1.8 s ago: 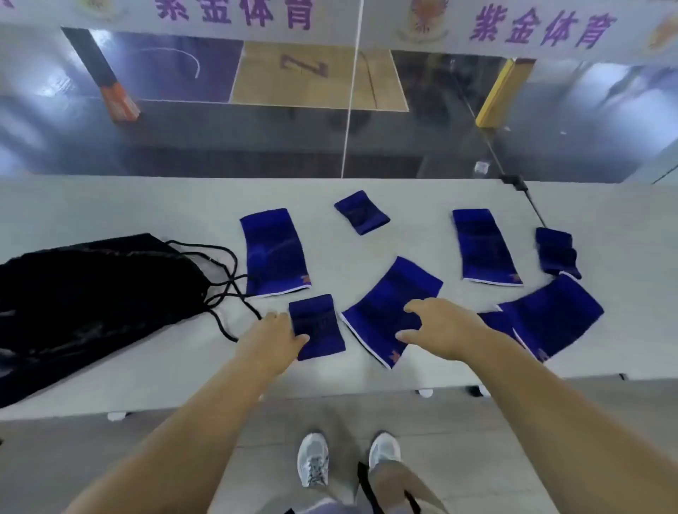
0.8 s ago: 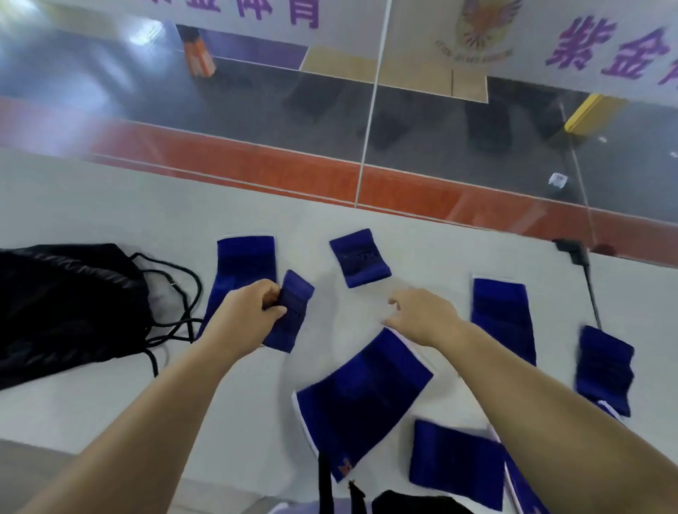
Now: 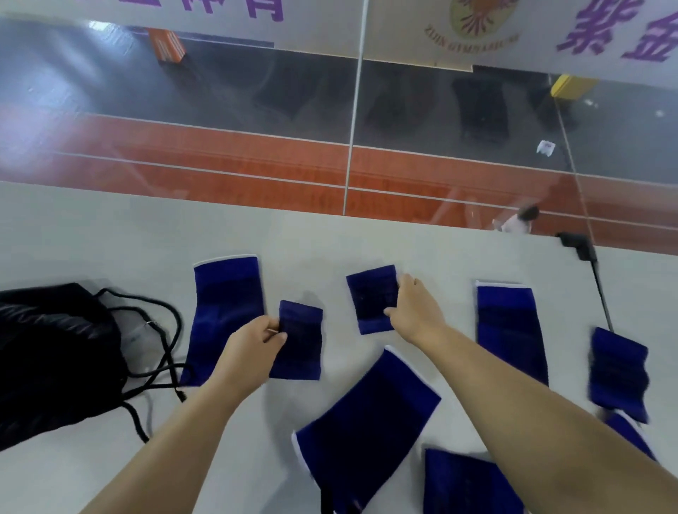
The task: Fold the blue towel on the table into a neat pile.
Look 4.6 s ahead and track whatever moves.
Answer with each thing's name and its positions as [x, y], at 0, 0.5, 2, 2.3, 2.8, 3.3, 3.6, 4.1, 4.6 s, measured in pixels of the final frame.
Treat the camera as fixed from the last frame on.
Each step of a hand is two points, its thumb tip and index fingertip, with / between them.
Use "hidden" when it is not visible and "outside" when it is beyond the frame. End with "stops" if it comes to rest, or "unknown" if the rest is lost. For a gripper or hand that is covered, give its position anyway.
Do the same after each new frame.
small blue wristband: [298, 340] [316, 351] [328, 350] [335, 361] [338, 352] [349, 296] [371, 256] [384, 258] [384, 258]
small blue wristband: [374, 299] [371, 329] [329, 343] [336, 351] [339, 344] [350, 290] [372, 249] [386, 252] [386, 252]
left hand: [282, 331]/[287, 335] [293, 345]/[300, 348] [313, 356]/[323, 334] [319, 344]/[317, 336] [305, 346]/[302, 334] [295, 317]/[294, 308] [295, 303]/[293, 296] [298, 332]/[297, 328] [356, 408]/[349, 407]
right hand: [389, 308]/[395, 289] [390, 337]/[386, 332] [339, 358]/[339, 337] [348, 345]/[353, 340] [349, 349]/[356, 338] [371, 309]/[362, 302] [392, 261]/[381, 247] [392, 285]/[396, 268] [478, 464]/[483, 442]

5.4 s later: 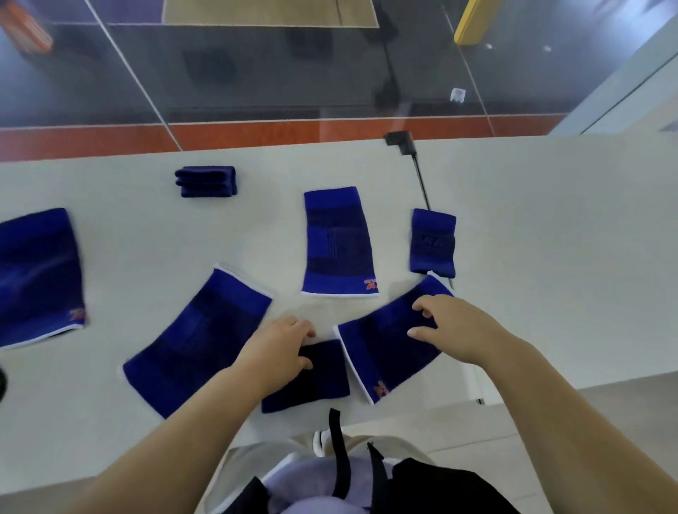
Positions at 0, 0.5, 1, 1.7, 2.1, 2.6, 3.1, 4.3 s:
small blue wristband: [310, 376] [309, 373] [316, 282] [323, 271] [311, 275] [327, 279] [326, 257] [295, 264]
small blue wristband: [433, 243] [433, 243] [436, 240] [433, 226] [347, 263] [327, 272] [326, 252] [295, 256]
left hand: [314, 355]/[315, 330] [316, 351]/[308, 347] [315, 262]/[314, 257] [304, 259]/[306, 251] [296, 250]/[309, 261] [314, 270]/[309, 263] [309, 261]/[301, 228] [276, 272]/[277, 250]
right hand: [408, 326]/[411, 301] [412, 306]/[413, 287] [447, 243]/[455, 235] [441, 220]/[441, 215] [351, 258]/[353, 248] [332, 270]/[346, 265] [338, 256]/[350, 214] [295, 267]/[295, 257]

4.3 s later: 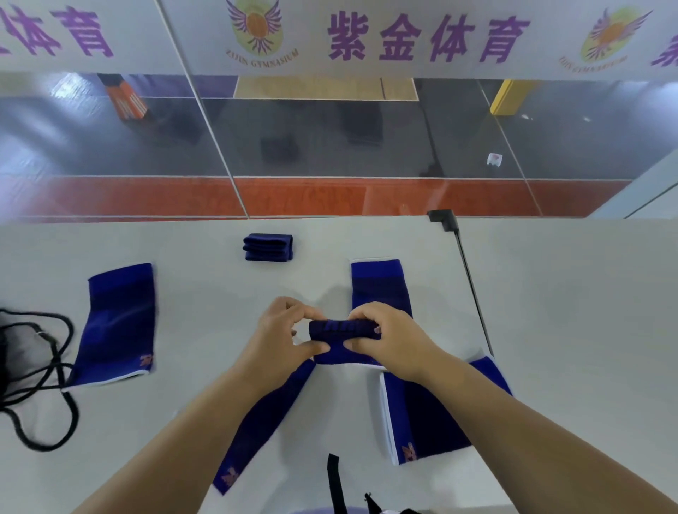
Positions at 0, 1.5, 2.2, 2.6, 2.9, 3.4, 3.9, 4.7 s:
small blue wristband: [268, 249] [265, 246] [253, 243] stops
small blue wristband: [268, 243] [266, 241] [252, 237] stops
small blue wristband: [344, 336] [306, 249] [309, 243] stops
small blue wristband: [344, 329] [307, 244] [308, 237] stops
blue sleeve with white trim: [260, 419] [260, 419] [260, 419] [249, 401] [245, 404] [226, 412] [220, 385] [220, 384]
blue sleeve with white trim: [380, 291] [380, 291] [380, 291] [380, 291] [372, 312] [321, 330] [314, 363] [286, 349]
left hand: [327, 343]/[330, 324] [247, 268]/[262, 249] [266, 278]/[269, 266] [275, 379]/[274, 361] [269, 409]/[271, 375] [232, 422]/[228, 383] [225, 394]/[224, 363] [222, 402]/[227, 372]
right hand: [345, 340]/[345, 330] [319, 271]/[310, 260] [313, 266]/[317, 257] [376, 345]/[379, 329] [376, 353]/[377, 334] [333, 376]/[330, 353] [336, 410]/[349, 371] [310, 390]/[306, 381]

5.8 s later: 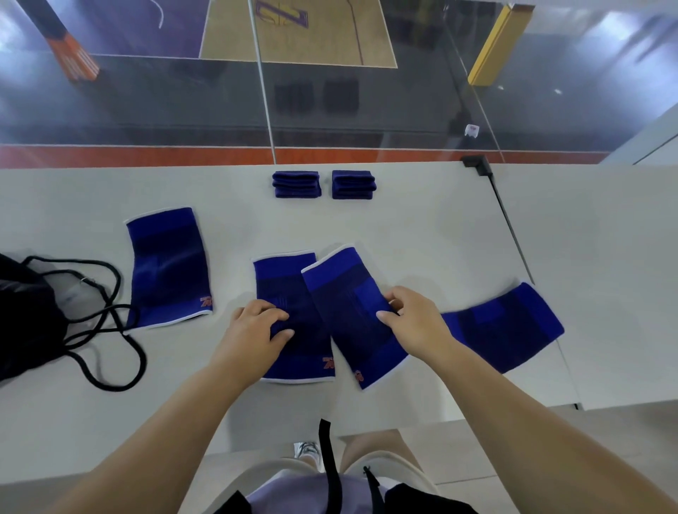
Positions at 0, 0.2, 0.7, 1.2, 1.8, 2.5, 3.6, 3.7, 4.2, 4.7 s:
blue sleeve with white trim: [295, 317] [295, 317] [295, 317] [295, 317] [285, 319] [290, 323] [316, 318] [318, 322] [315, 322] [317, 259]
blue sleeve with white trim: [354, 315] [343, 314] [317, 314] [295, 308] [286, 316] [291, 320] [316, 311] [319, 315] [314, 315] [316, 253]
left hand: [290, 325]/[287, 310] [312, 291]/[320, 301] [301, 288]/[318, 271] [280, 302]/[273, 256] [259, 315]/[259, 297] [269, 317]/[262, 320] [293, 292]/[288, 282] [294, 298]/[289, 287] [270, 307]/[269, 297] [257, 298]/[252, 288]
right hand: [379, 308]/[379, 300] [357, 318]/[342, 306] [347, 310]/[343, 298] [320, 291]/[312, 279] [307, 318]/[309, 295] [313, 311]/[319, 312] [335, 290]/[340, 279] [335, 294]/[341, 279] [319, 324]/[313, 303] [329, 265]/[314, 245]

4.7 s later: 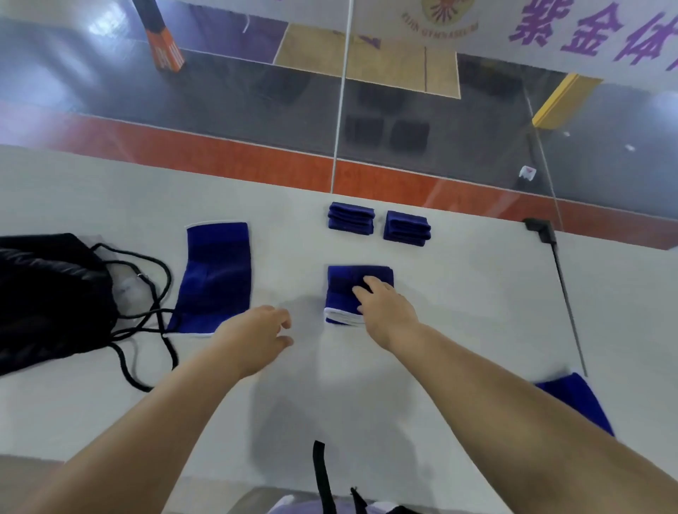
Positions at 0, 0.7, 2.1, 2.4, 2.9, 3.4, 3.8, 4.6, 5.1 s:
blue sleeve with white trim: [357, 298] [360, 271] stops
blue sleeve with white trim: [357, 291] [359, 264] stops
blue sleeve with white trim: [214, 278] [216, 278] [403, 381] [413, 381] [413, 383] [413, 383] [413, 383] [410, 384] [423, 393]
blue sleeve with white trim: [577, 401] [577, 401] [558, 434] [540, 419] [562, 426] [567, 441] [467, 408] [427, 387] [443, 400]
left hand: [294, 331]/[290, 318] [241, 333]/[232, 305] [420, 430]/[422, 404] [456, 415]/[450, 390] [516, 414]/[492, 393] [515, 426]/[504, 388] [415, 389]/[410, 356] [390, 373]/[379, 366] [391, 379]/[394, 359]
right hand: [369, 309]/[357, 284] [361, 292]/[359, 281] [522, 437]/[547, 419] [532, 446]/[523, 394] [548, 427]/[560, 407] [546, 427]/[532, 400] [466, 411]/[456, 375] [431, 399]/[448, 376] [450, 395]/[461, 379]

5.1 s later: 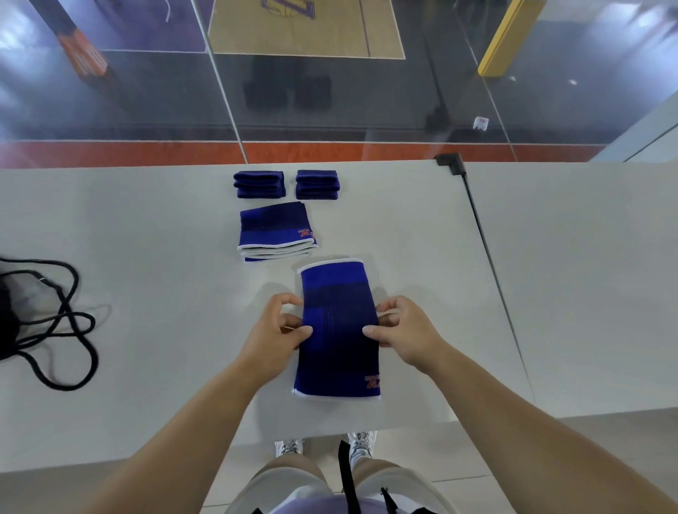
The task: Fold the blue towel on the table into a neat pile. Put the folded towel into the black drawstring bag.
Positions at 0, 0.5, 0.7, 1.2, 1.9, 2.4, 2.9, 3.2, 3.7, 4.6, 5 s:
blue sleeve with white trim: [276, 232] [276, 232] [276, 232] [276, 232] [272, 245] [267, 266] [272, 277] [268, 279] [250, 299] outside outside
blue sleeve with white trim: [275, 226] [275, 226] [275, 226] [275, 226] [273, 240] [266, 262] [273, 273] [270, 273] [249, 292] outside outside
blue sleeve with white trim: [338, 332] [360, 328] [372, 338] [374, 285] [303, 247] [272, 267] [270, 267] [264, 282] [255, 319] outside outside
blue sleeve with white trim: [338, 329] [359, 322] [371, 332] [372, 279] [303, 243] [272, 263] [270, 263] [265, 279] [256, 313] outside outside
left hand: [306, 326]/[305, 306] [334, 332]/[337, 307] [342, 332]/[347, 327] [278, 285]/[280, 280] [252, 263]/[264, 249] [244, 256]/[242, 258] [246, 259]/[238, 253] [229, 269]/[224, 263] [150, 360]/[145, 343] outside outside
right hand: [365, 329]/[375, 313] [380, 324]/[373, 301] [391, 322]/[389, 319] [382, 253]/[377, 260] [314, 222]/[300, 219] [285, 250]/[287, 242] [280, 254]/[288, 247] [276, 263]/[287, 258] [250, 292]/[246, 285] outside outside

